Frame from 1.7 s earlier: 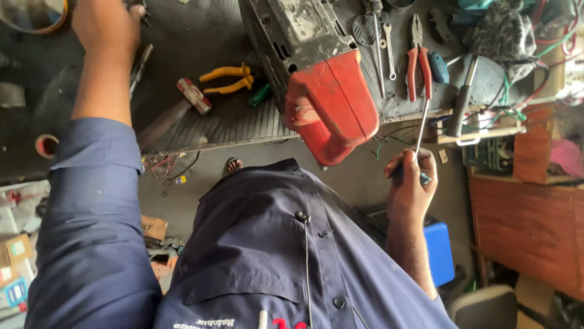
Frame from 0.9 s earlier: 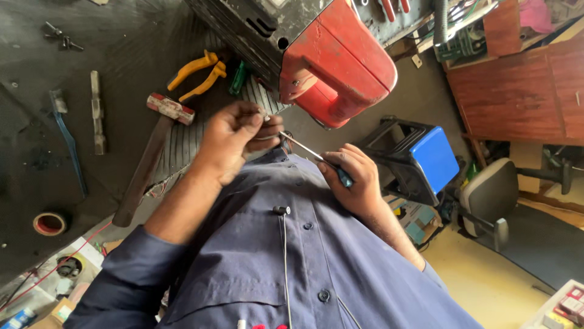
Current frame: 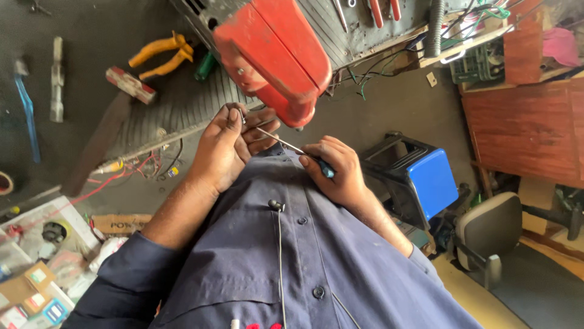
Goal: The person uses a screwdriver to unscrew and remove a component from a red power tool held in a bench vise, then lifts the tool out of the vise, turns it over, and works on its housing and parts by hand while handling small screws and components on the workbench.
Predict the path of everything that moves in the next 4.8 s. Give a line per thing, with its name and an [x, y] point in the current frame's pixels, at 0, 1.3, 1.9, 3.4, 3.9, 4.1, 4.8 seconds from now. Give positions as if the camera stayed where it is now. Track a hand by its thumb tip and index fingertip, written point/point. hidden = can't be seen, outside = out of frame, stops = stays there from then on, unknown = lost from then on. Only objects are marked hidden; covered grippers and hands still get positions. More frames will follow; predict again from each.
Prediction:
blue T-handle screwdriver: [296, 149] [346, 186] [307, 161] [349, 158] [354, 167] [358, 169] [363, 181]
small metal screw: [243, 118] [305, 161] [269, 116] [313, 121] [321, 133] [324, 135] [327, 150]
left hand: [233, 112]/[244, 111] [297, 155]/[302, 155] [263, 111]/[270, 111] [309, 127]/[317, 127] [317, 139]/[324, 130] [321, 142]/[326, 138] [323, 156]/[329, 150]
right hand: [301, 159]/[305, 152] [352, 195]/[358, 190] [310, 169]/[314, 167] [360, 177]/[376, 173] [365, 187]/[379, 183] [367, 183]/[380, 184] [380, 202]/[384, 194]

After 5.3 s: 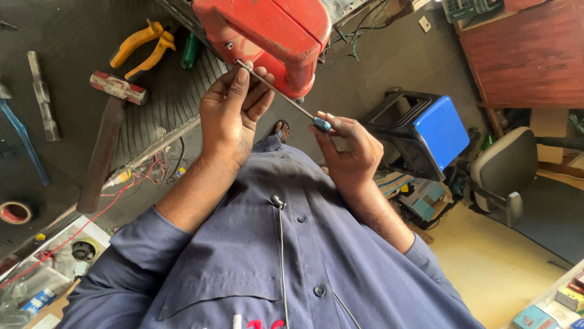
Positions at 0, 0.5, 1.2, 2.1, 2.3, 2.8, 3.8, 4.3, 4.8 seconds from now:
blue T-handle screwdriver: [290, 101] [305, 100] [310, 100] [319, 101] [325, 107] [325, 112] [322, 116] [325, 138] [329, 144]
small metal screw: [241, 63] [256, 69] [263, 70] [273, 75] [280, 80] [282, 84] [279, 92] [285, 112] [291, 118]
left hand: [241, 73]/[249, 67] [256, 77]/[263, 73] [262, 77]/[270, 75] [308, 99]/[315, 98] [313, 99]/[321, 102] [312, 99]/[322, 106] [303, 98]/[317, 112] [303, 113]/[316, 127] [306, 119]/[320, 134]
right hand: [316, 126]/[328, 117] [340, 126]/[343, 113] [343, 125]/[346, 115] [356, 118]/[360, 106] [342, 153]/[369, 117] [355, 146]/[365, 129] [363, 123]/[355, 140] [354, 166]/[361, 156] [366, 155]/[371, 154]

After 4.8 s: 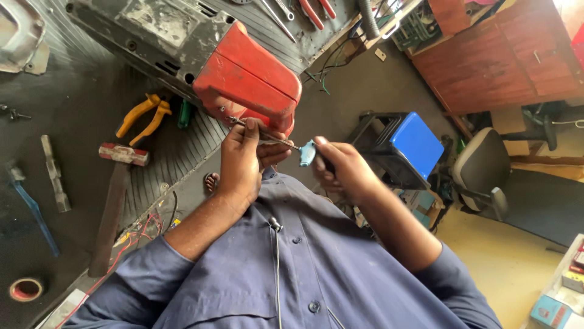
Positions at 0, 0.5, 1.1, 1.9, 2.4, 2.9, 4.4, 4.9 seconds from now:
blue T-handle screwdriver: [276, 140] [282, 146] [281, 149] [270, 125] [285, 138] [294, 130] [334, 131] [328, 126]
small metal screw: [234, 120] [240, 131] [238, 133] [226, 102] [235, 108] [241, 104] hidden [279, 95]
left hand: [250, 120]/[269, 134] [255, 128]/[272, 139] [253, 135]/[269, 142] [250, 112]/[267, 123] [263, 116]/[279, 129] [267, 108]/[283, 120] [287, 95]/[308, 109] [315, 112]/[329, 120]
right hand: [309, 140]/[320, 143] [314, 177]/[323, 157] [316, 167]/[318, 161] [315, 129]/[317, 141] [337, 137]/[327, 162] [328, 166]/[351, 134] [366, 146]/[370, 139] [366, 148]/[368, 141]

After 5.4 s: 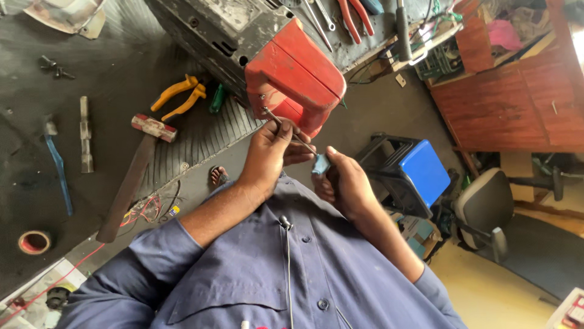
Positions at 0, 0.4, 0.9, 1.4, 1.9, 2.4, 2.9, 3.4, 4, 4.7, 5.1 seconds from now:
blue T-handle screwdriver: [298, 140] [298, 140] [291, 137] [298, 123] [302, 113] [306, 109] [306, 113] [308, 111] [310, 113] [307, 111] [300, 113]
small metal screw: [266, 111] [264, 113] [257, 104] [260, 89] [265, 76] [266, 76] [269, 75] [271, 80] [274, 83] [270, 82] [266, 79]
left hand: [288, 124]/[295, 131] [283, 124]/[292, 133] [276, 116]/[290, 127] [282, 104]/[293, 116] [295, 98]/[309, 109] [297, 95]/[307, 107] [296, 97]/[309, 108] [296, 98]/[306, 107] [294, 97]/[304, 105] [288, 93]/[300, 102] [284, 91]/[301, 98]
right hand: [329, 147]/[320, 166] [330, 146]/[318, 165] [327, 143]/[315, 170] [327, 150]/[328, 161] [335, 141]/[343, 139] [350, 137]/[357, 122] [330, 150]/[357, 128] [336, 138]/[345, 137] [345, 132]/[335, 153] [329, 136]/[334, 145] [325, 131]/[330, 141]

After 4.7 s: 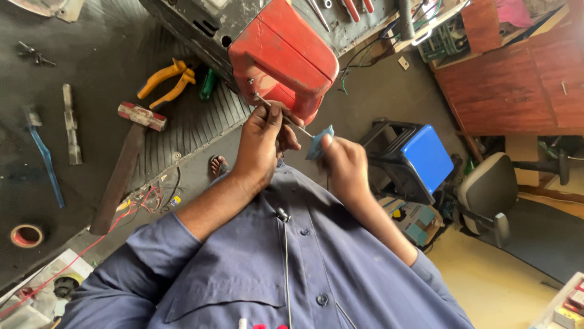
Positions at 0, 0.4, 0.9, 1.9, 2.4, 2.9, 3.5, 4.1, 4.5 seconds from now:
blue T-handle screwdriver: [294, 123] [287, 126] [288, 118] [285, 117] [290, 113] [290, 121] [280, 124] [279, 121] [274, 121]
small metal screw: [257, 96] [254, 92] [251, 90] [251, 84] [255, 87] [257, 90] [247, 92] [243, 93] [240, 94]
left hand: [275, 107]/[286, 115] [270, 105]/[287, 111] [267, 101]/[281, 110] [264, 95]/[281, 106] [280, 102]/[294, 107] [278, 104]/[290, 112] [262, 102]/[275, 112] [251, 98]/[264, 108] [251, 96]/[264, 107]
right hand: [316, 147]/[322, 155] [312, 142]/[318, 151] [314, 130]/[305, 149] [312, 137]/[320, 126] [329, 122]/[323, 134] [318, 161]/[332, 142] [308, 144]/[312, 150] [307, 141]/[310, 145] [291, 151]/[311, 140]

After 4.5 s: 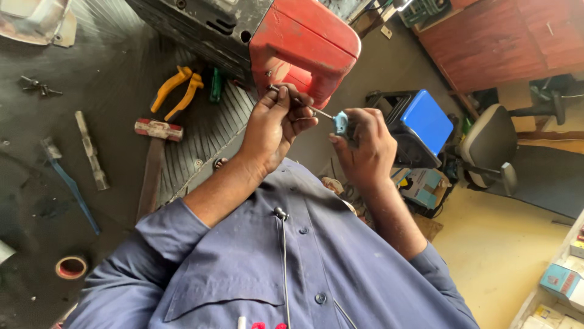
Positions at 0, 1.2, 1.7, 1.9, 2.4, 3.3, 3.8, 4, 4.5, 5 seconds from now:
blue T-handle screwdriver: [310, 108] [344, 87] [333, 85] [322, 85] [312, 90] [311, 90] [325, 94] [362, 101] [319, 142] [301, 135]
small metal screw: [271, 87] [310, 63] [297, 67] [288, 63] [280, 61] [265, 58] stops
left hand: [283, 87]/[298, 95] [308, 69]/[321, 75] [319, 13]/outside [324, 26]/outside [310, 12]/outside [12, 61]/outside outside outside [3, 54]/outside [17, 50]/[15, 37]
right hand: [332, 134]/[350, 119] [365, 103]/[374, 92] [355, 105]/[364, 102] [347, 105]/[354, 104] [320, 117]/[338, 125] [309, 107]/[324, 119] [323, 104]/[326, 103] [357, 126]/[354, 119] [317, 164]/[337, 172] [285, 164]/[288, 157]

